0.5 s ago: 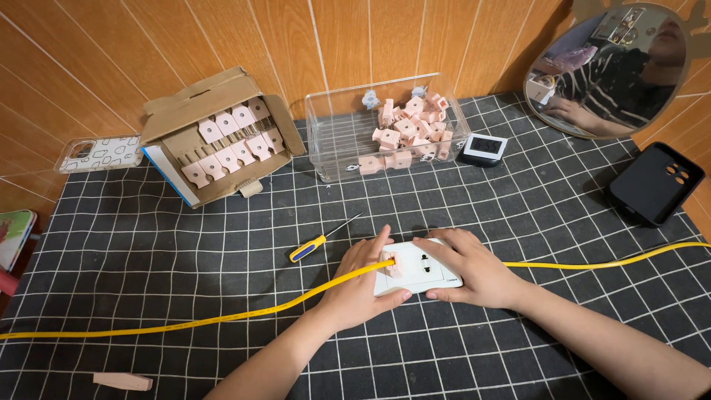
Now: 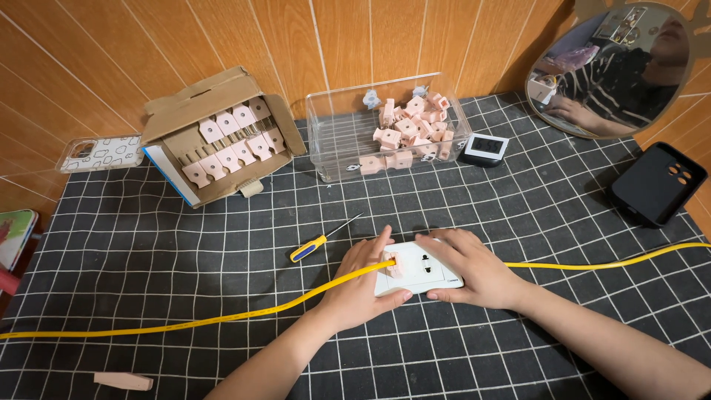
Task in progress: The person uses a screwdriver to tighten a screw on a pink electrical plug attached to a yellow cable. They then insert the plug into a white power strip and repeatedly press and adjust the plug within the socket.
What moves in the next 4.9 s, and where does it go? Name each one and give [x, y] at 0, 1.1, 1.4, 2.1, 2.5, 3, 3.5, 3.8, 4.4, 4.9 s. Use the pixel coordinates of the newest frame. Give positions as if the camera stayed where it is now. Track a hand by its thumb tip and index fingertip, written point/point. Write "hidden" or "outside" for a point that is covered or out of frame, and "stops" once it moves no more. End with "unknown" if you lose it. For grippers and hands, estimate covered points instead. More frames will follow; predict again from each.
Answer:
right hand: [428, 297]/[419, 241] [429, 297]/[416, 244] [428, 297]/[417, 242] [430, 299]/[426, 228] [429, 299]/[424, 229] [429, 299]/[425, 229] [424, 295]/[415, 233] [425, 295]/[417, 233] [427, 297]/[420, 232] [430, 296]/[425, 226]

